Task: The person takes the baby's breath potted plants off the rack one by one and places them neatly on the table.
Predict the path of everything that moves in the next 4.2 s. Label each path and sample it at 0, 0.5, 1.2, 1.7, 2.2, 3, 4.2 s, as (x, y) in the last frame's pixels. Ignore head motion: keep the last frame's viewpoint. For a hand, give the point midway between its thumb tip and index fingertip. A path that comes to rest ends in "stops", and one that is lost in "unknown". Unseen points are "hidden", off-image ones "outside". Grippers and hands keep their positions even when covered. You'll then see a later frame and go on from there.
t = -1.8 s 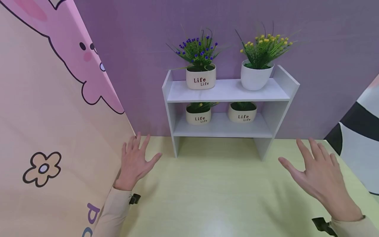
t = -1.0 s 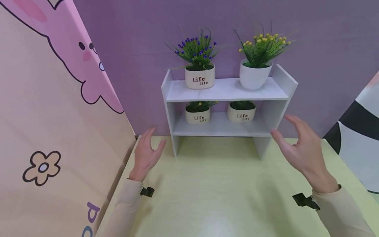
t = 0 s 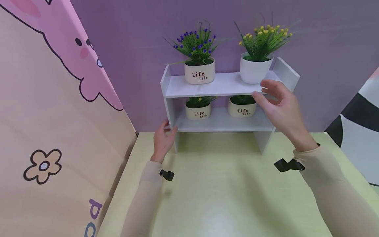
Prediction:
right hand: (261, 89) (250, 72) (231, 63) (220, 65) (216, 66) (215, 70) (221, 70)

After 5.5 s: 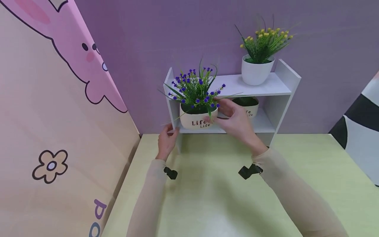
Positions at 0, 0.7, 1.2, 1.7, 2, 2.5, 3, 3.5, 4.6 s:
purple flowers in oval Life pot: (198, 105) (195, 128) (193, 139) (190, 146) (191, 150) (192, 156) (193, 161) (192, 165) (192, 167)
right hand: (216, 109) (213, 129) (211, 140) (208, 148) (209, 150) (210, 156) (211, 162) (211, 166) (210, 167)

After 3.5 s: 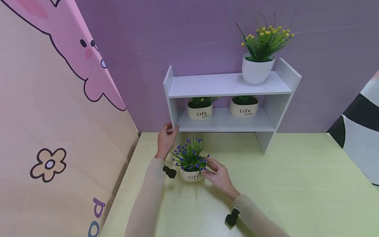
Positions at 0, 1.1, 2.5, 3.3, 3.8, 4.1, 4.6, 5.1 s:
right hand: (210, 164) (209, 166) (223, 134) (236, 117) (248, 101) (256, 90) (266, 75) (272, 67)

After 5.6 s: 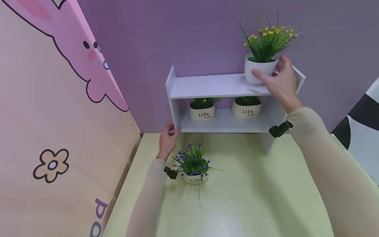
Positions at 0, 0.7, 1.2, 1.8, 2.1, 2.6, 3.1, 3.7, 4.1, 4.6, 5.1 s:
yellow flowers in round white pot: (262, 59) (262, 59) (262, 59) (261, 61) (261, 61) (256, 67) (254, 74) (250, 83) (246, 93) (241, 107) (238, 127)
right hand: (272, 64) (272, 63) (272, 64) (271, 65) (271, 66) (266, 72) (265, 79) (262, 90) (257, 99) (254, 113) (251, 131)

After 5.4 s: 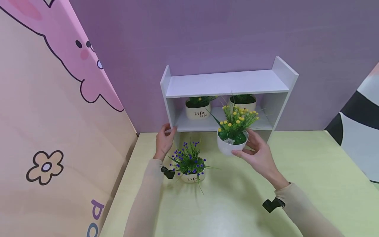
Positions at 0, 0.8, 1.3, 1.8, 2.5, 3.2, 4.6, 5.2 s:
yellow flowers in round white pot: (233, 134) (226, 152) (224, 157) (223, 162) stops
right hand: (245, 138) (238, 155) (236, 160) (234, 165) (233, 167) (239, 162) (245, 123) (233, 112)

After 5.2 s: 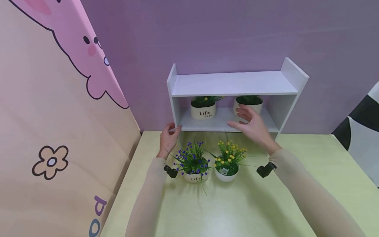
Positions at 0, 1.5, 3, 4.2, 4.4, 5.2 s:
yellow flowers in oval Life pot: (204, 107) (203, 107) (206, 110) (220, 114) (222, 115) (235, 119)
right hand: (239, 113) (218, 105) (216, 110) (231, 118) (234, 118) (248, 122)

